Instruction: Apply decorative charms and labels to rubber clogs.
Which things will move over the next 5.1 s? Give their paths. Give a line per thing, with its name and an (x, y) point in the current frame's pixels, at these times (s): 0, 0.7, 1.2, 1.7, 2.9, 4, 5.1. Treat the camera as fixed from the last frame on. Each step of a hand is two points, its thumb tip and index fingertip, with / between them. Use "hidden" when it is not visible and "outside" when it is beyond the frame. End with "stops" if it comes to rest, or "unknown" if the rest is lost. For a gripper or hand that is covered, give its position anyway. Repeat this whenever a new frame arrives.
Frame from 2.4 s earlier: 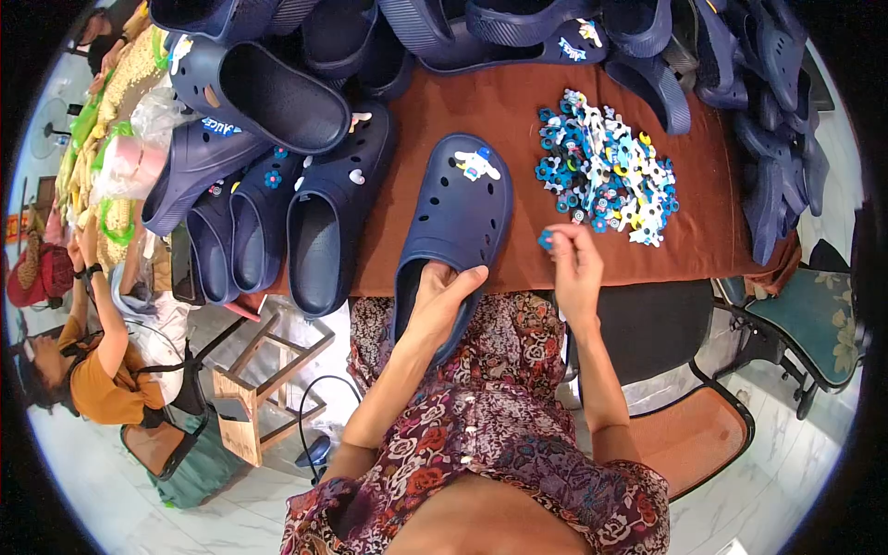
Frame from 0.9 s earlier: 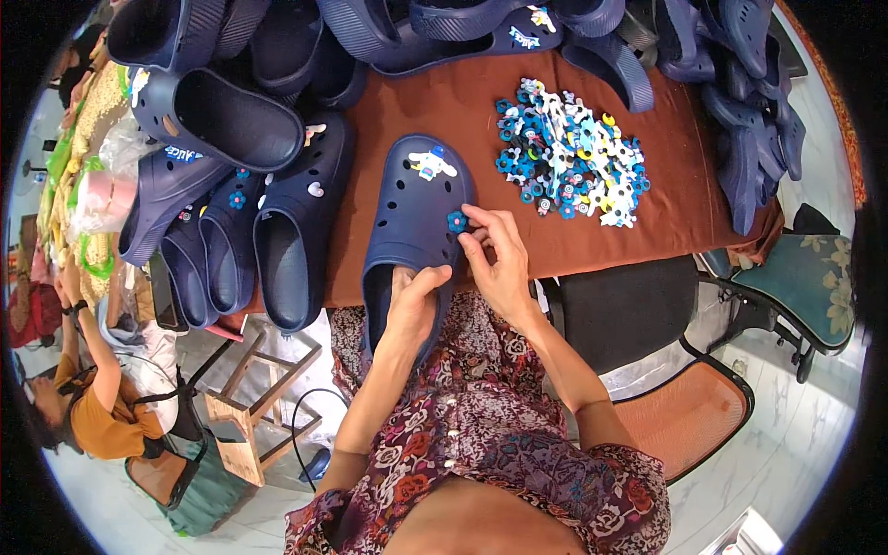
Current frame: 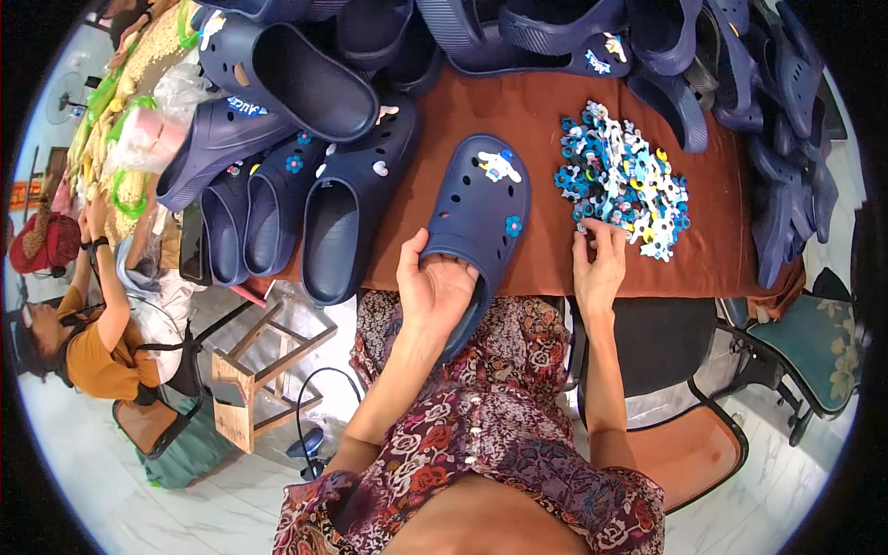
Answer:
navy rubber clog: (472, 233) (458, 236) (456, 241) (447, 241) (441, 241) (456, 241) (450, 237)
blue flower charm: (513, 226) (511, 248) (511, 252) hidden hidden (500, 253) (499, 241)
swirl lollipop charm: hidden (576, 237) (537, 235) (509, 233) (495, 247) (454, 214) (451, 200)
left hand: (419, 230)/(452, 211) (434, 253)/(457, 225) (451, 257)/(471, 228) (474, 268)/(478, 240) (479, 262)/(472, 243) (424, 231)/(450, 220) (464, 279)/(460, 250)
right hand: (582, 236)/(588, 224) (575, 242)/(582, 228) (530, 248)/(544, 217) (508, 242)/(511, 218) (493, 251)/(503, 243) (557, 236)/(563, 225) (561, 240)/(567, 228)

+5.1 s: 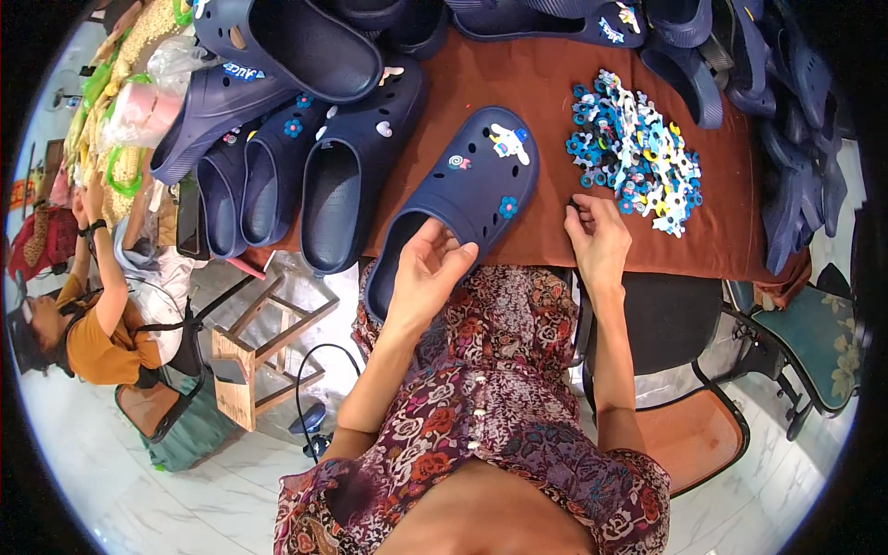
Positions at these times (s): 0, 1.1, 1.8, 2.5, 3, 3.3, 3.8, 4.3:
small white charm: (574, 207) (484, 234) (488, 227) (487, 222) (489, 216) stops
left hand: (472, 246)/(467, 216) (477, 248)/(477, 218) (480, 246)/(477, 216) (483, 243)/(479, 211) (478, 233)/(475, 199) (475, 231)/(473, 196) (426, 190)/(453, 170) (432, 192)/(456, 169)
right hand: (572, 210)/(579, 197) (492, 233)/(492, 227) (505, 240)/(509, 222) (500, 225)/(491, 209) (489, 226)/(495, 206) (491, 231)/(489, 207) (471, 161)/(469, 145) (474, 156)/(463, 144)

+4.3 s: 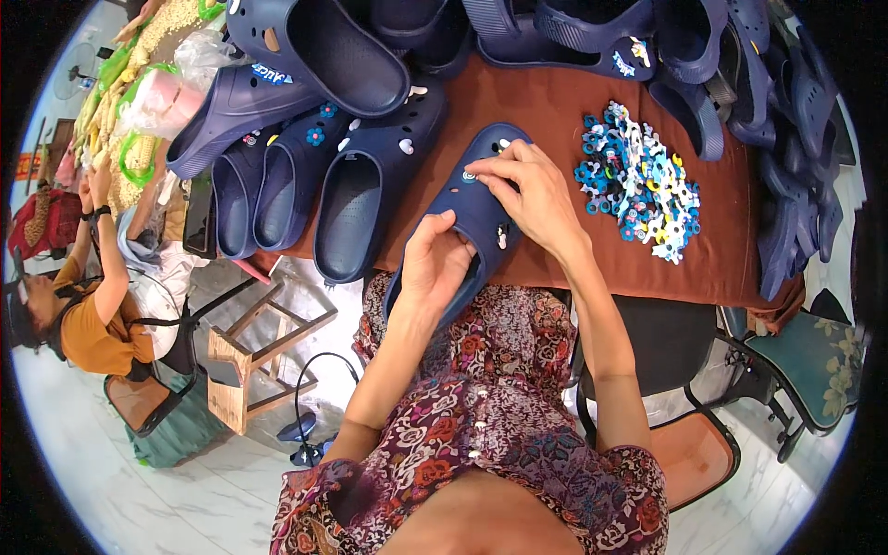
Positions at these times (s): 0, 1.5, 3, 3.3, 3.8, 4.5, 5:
navy rubber clog: (465, 218) (508, 179) (758, 24) (751, 22) (758, 56) stops
swirl lollipop charm: (470, 175) (470, 155) hidden hidden hidden hidden hidden
small white charm: (502, 237) (534, 219) hidden hidden hidden hidden hidden
navy rubber clog: hidden (823, 108) (823, 108) (823, 108) (796, 116) (746, 150) (746, 150)
left hand: (448, 212)/(470, 191) (439, 213)/(472, 177) (502, 241)/(517, 227) stops
right hand: (489, 180)/(480, 169) (485, 304)/(514, 268) (774, 85)/(759, 85) (761, 87)/(757, 96) (762, 98)/(746, 98) (740, 200)/(738, 201) (757, 254)/(754, 248)

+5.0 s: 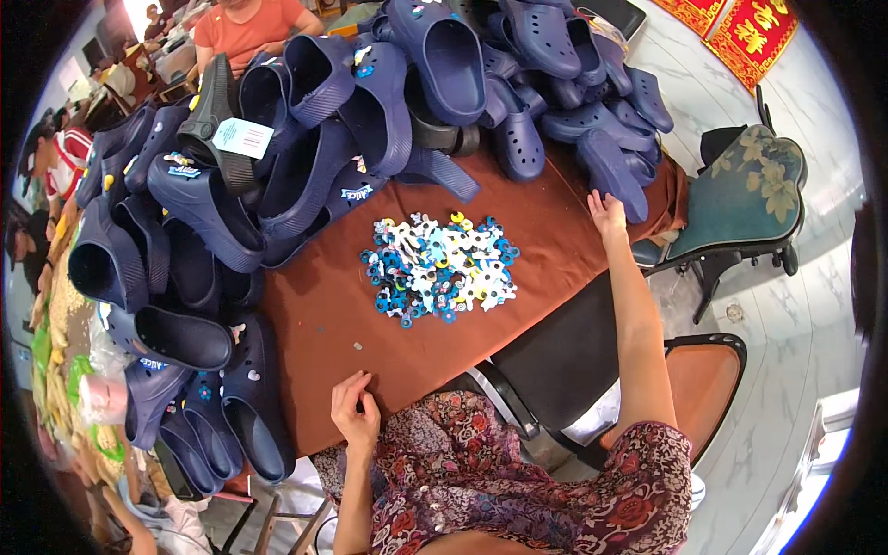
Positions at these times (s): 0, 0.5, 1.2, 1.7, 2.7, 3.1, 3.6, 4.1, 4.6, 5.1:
navy rubber clog: (610, 173) (586, 189) (283, 392) (311, 391) (292, 402) (290, 404) (296, 413) stops
white long-eared puppy charm: hidden hidden hidden hidden hidden hidden (452, 262) (341, 344) (356, 354) (358, 369)
left hand: (361, 392)/(366, 378) (364, 391)/(368, 375) (346, 411)/(291, 392) (338, 413)/(291, 387) (349, 434)/(335, 414) (308, 386)/(317, 380) (320, 403)/(322, 394) (319, 400)/(321, 368) (336, 411)/(331, 381) (333, 408)/(328, 378)
right hand: (605, 194)/(601, 191) (608, 193)/(599, 193) (368, 350)/(352, 358) (403, 355)/(394, 354) (456, 251)/(444, 231) (459, 255)/(444, 242) (451, 267)/(452, 256) (343, 347)/(335, 337) (368, 360)/(357, 354) (376, 371)/(362, 367)

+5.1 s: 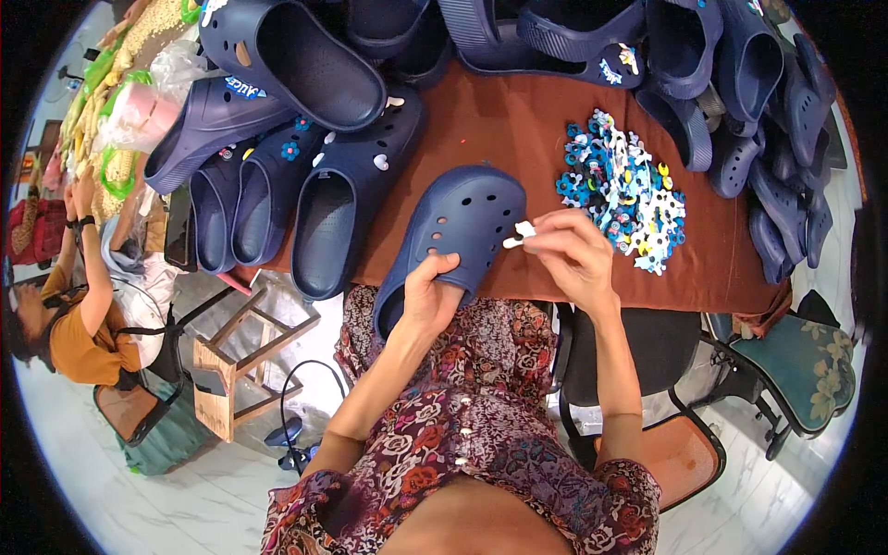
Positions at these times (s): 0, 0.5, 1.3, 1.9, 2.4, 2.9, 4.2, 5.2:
navy rubber clog: (450, 247) (446, 252) (445, 270) (447, 280) (435, 278) (436, 271) (439, 263) (439, 263)
white long-eared puppy charm: (520, 234) (519, 222) (525, 241) (528, 250) (517, 252) (501, 228) (490, 218) (494, 218)
left hand: (452, 255)/(459, 217) (468, 282)/(470, 249) (489, 317)/(477, 281) (484, 323)/(481, 313) (476, 324)/(473, 308) (463, 299)/(469, 258) (448, 280)/(462, 242) (448, 284)/(456, 247)
right hand: (535, 249)/(531, 237) (523, 228)/(524, 207) (523, 247)/(531, 231) (526, 258)/(537, 238) (518, 251)/(529, 212) (505, 226)/(512, 203) (506, 227)/(507, 212) (497, 238)/(500, 206)

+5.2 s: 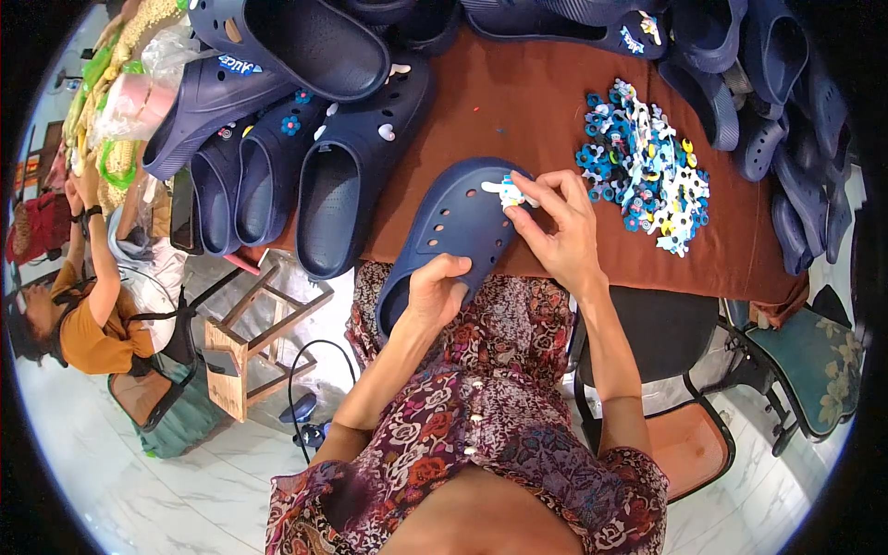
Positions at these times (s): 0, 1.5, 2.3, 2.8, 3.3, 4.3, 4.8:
navy rubber clog: (451, 239) (457, 233) (461, 231) (461, 231) (462, 238) (469, 232) (460, 232)
white long-eared puppy charm: (509, 191) (512, 186) (517, 188) (524, 198) (510, 191) (531, 199) (538, 213)
small pink charm: hidden (537, 240) (506, 238) (502, 244) (495, 238) (510, 241) (510, 253)
left hand: (460, 261)/(470, 222) (467, 230)/(460, 215) (474, 240)/(468, 220) (481, 258)/(469, 224) (471, 253)/(467, 227) (460, 245)/(468, 225) (460, 247)/(473, 228)
right hand: (513, 213)/(517, 178) (544, 238)/(538, 229) (516, 239)/(512, 236) (512, 244)/(519, 241) (504, 237)/(507, 237) (634, 209)/(635, 182) (658, 215)/(651, 202)

